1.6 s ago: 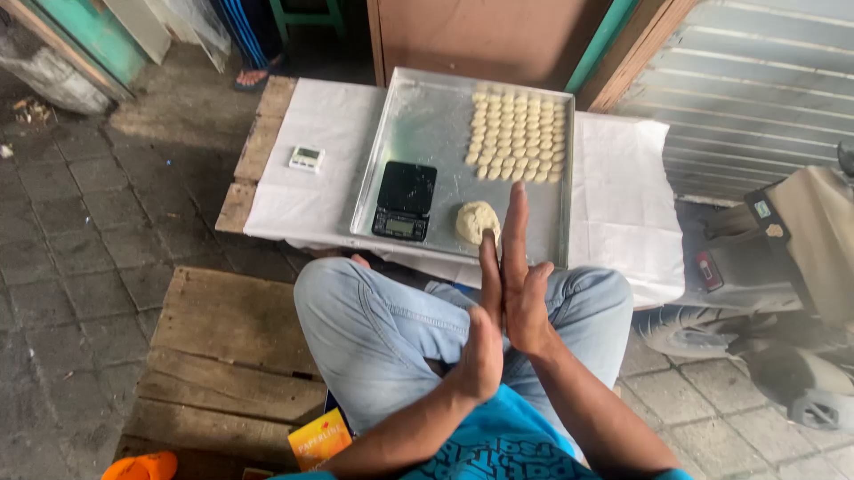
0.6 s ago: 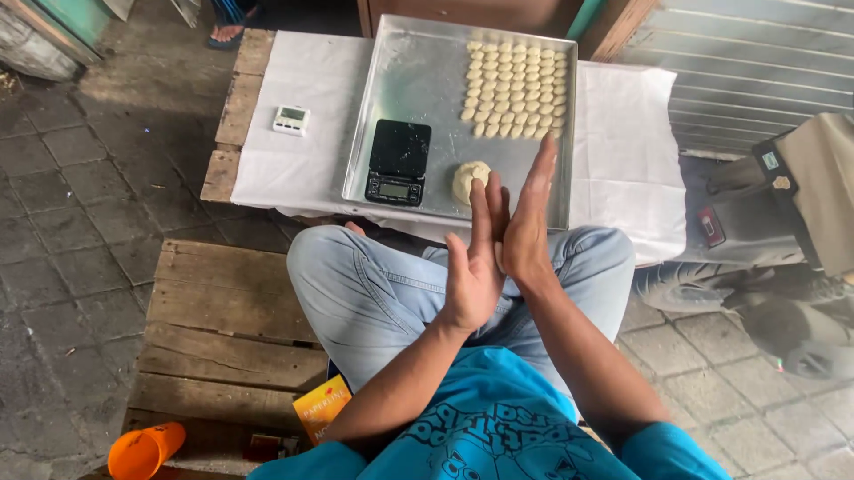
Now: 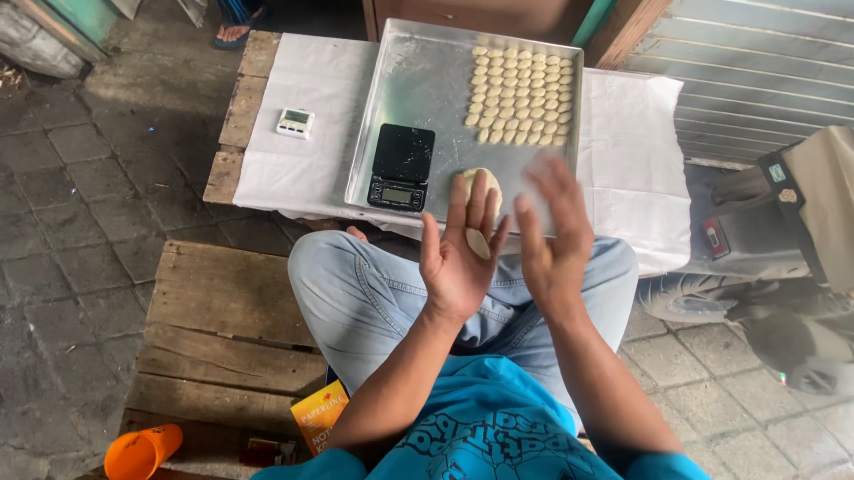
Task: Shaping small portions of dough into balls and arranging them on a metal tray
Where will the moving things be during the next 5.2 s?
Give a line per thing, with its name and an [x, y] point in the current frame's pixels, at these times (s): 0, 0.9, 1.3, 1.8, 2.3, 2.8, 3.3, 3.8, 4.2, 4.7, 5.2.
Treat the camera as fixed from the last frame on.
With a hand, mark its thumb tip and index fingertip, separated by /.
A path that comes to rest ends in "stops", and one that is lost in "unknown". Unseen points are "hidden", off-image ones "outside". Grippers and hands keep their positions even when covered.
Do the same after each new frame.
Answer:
small oval dough piece: [476, 243] [489, 235] [476, 162] [471, 130] stops
black mobile phone: hidden hidden hidden hidden hidden hidden hidden hidden hidden [314, 351] [303, 331]
left hand: [425, 219]/[462, 180] [489, 243]/[479, 216] [481, 171]/[475, 164] [469, 134]/[465, 130] [470, 133]/[463, 129] [410, 117]/[412, 121] [324, 364]/[295, 341] [347, 372]/[329, 345] [328, 355]/[334, 352] [310, 341]/[304, 338] [313, 354]/[294, 335]
right hand: [521, 207]/[532, 170] [496, 235]/[492, 230] [569, 207]/[569, 199] [575, 212]/[573, 207] [575, 210]/[571, 205] [582, 213]/[578, 210] [578, 219]/[573, 216] [574, 219]/[569, 218] stops

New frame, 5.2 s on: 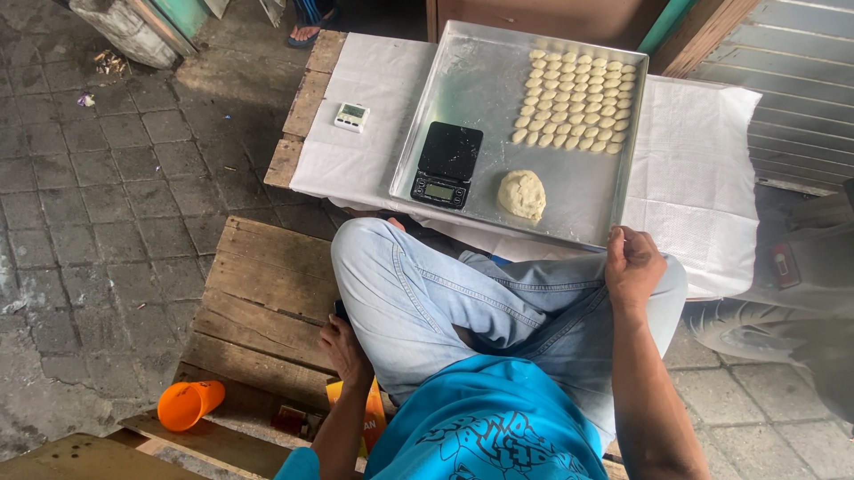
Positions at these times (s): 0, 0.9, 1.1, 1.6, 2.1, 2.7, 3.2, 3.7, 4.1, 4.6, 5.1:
left hand: [348, 335]/[332, 314] [354, 336]/[341, 320] [341, 327]/[334, 325] [349, 334]/[325, 323] [336, 331]/[324, 322] [336, 332]/[325, 322] [345, 343]/[322, 324] [337, 336]/[322, 327] [344, 335]/[321, 324] [357, 346]/[344, 335] [306, 253]/[284, 248]

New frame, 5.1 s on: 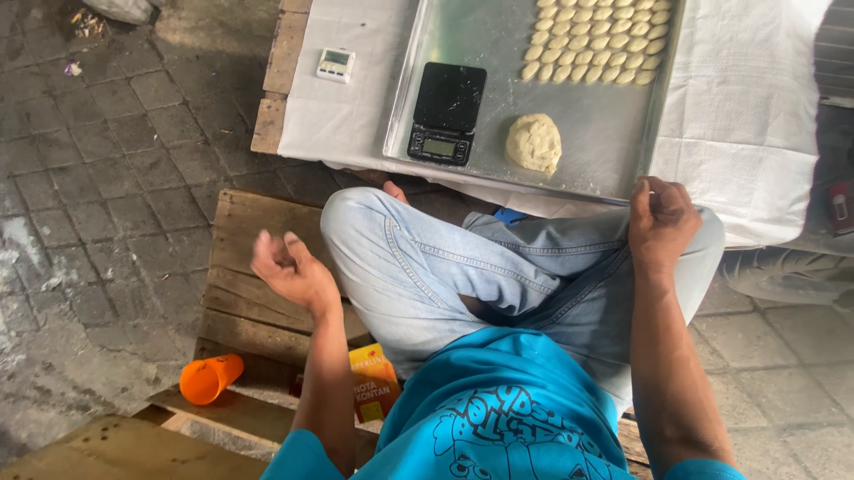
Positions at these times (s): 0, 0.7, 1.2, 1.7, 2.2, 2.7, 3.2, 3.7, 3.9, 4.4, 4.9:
large dough lump: [534, 144] [515, 142] [541, 142] [487, 166] [545, 128] [535, 140] [554, 130] [540, 137] [553, 116] [539, 134] [536, 144]
left hand: [294, 238]/[269, 234] [490, 150]/[492, 135] [503, 124]/[488, 106] [464, 106]/[481, 121] [496, 145]/[484, 127] [511, 218]/[511, 175] [516, 217]/[513, 176] [515, 221]/[511, 175] [514, 220]/[510, 175] [517, 222]/[511, 175] [516, 128]/[514, 136]
right hand: [641, 181]/[640, 179] [516, 163]/[520, 117] [550, 119]/[543, 127] [507, 122]/[508, 127] [514, 128]/[542, 104] [530, 106]/[552, 98] [552, 115]/[575, 98] [516, 153]/[541, 114] [542, 116]/[561, 98] [529, 149]/[546, 100] [535, 122]/[535, 120]

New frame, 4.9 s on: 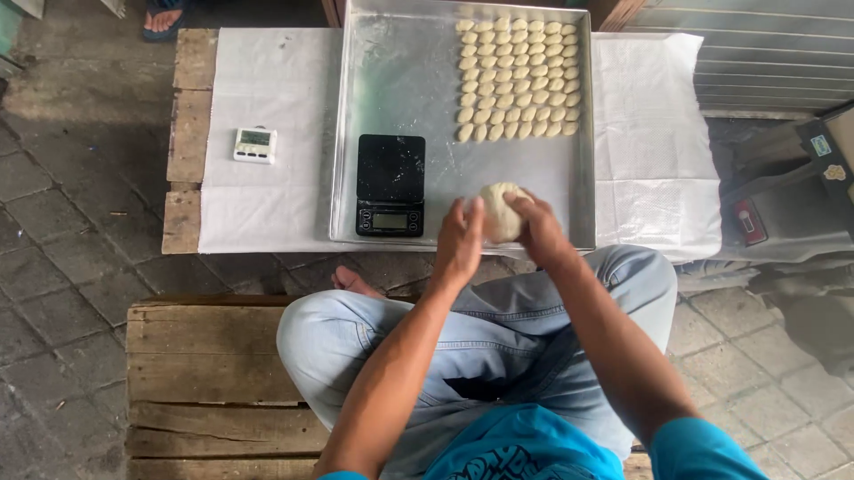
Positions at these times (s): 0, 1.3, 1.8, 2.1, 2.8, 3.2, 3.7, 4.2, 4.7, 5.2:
large dough lump: [502, 212] [482, 235] [523, 218] [501, 242] [492, 228] [489, 209] [508, 240] [497, 215] [498, 211] [492, 206]
left hand: [485, 203]/[476, 204] [473, 203]/[479, 203] [524, 227]/[494, 190] [508, 215]/[500, 213] [472, 190]/[497, 208] [503, 209]/[475, 195] [509, 231]/[509, 209] [493, 244]/[475, 227] [497, 257]/[474, 239] [477, 247]/[469, 248]
right hand: [498, 192]/[494, 186] [506, 210]/[494, 190] [544, 185]/[535, 198] [521, 191]/[505, 200] [521, 197]/[503, 198] [515, 192]/[505, 180] [520, 228]/[498, 222] [490, 199]/[505, 189] [497, 184]/[494, 180] [471, 212]/[474, 185]

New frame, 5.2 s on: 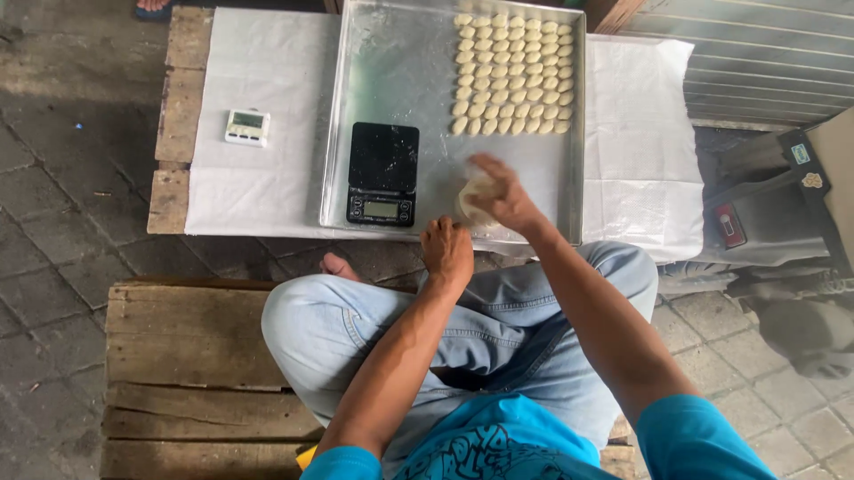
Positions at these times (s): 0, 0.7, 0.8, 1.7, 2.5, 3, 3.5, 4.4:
small torn dough piece: hidden hidden hidden hidden [524, 224] [450, 192] [390, 166] [391, 168]
left hand: [464, 242]/[457, 244] [456, 251]/[452, 246] [467, 252]/[460, 231] [505, 232]/[514, 204] [506, 241]/[502, 206] [455, 196]/[449, 193] [388, 163]/[381, 152] [498, 226]/[502, 214]
right hand: [460, 206]/[463, 180] [507, 226]/[513, 205] [502, 226]/[512, 205] [501, 217]/[504, 213] [538, 226]/[528, 217] [528, 228]/[518, 219] [533, 221]/[531, 213] [509, 226]/[510, 232]

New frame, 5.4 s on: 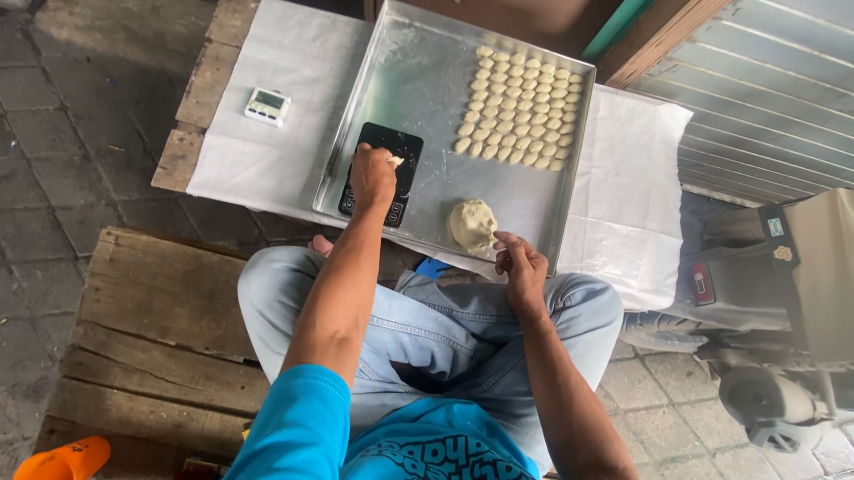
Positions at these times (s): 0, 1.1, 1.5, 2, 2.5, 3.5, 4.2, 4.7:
left hand: [392, 163]/[390, 158] [465, 186]/[477, 187] [455, 187]/[494, 191] [455, 196]/[494, 181] [466, 212]/[511, 205] [441, 185]/[479, 168] [450, 199]/[478, 170] [432, 225]/[445, 188]
right hand: [510, 233]/[498, 232] [455, 227]/[461, 199] [474, 199]/[491, 151] [430, 240]/[445, 175] [413, 253]/[409, 186] [415, 240]/[424, 173] [430, 213]/[436, 155] [430, 217]/[440, 160]

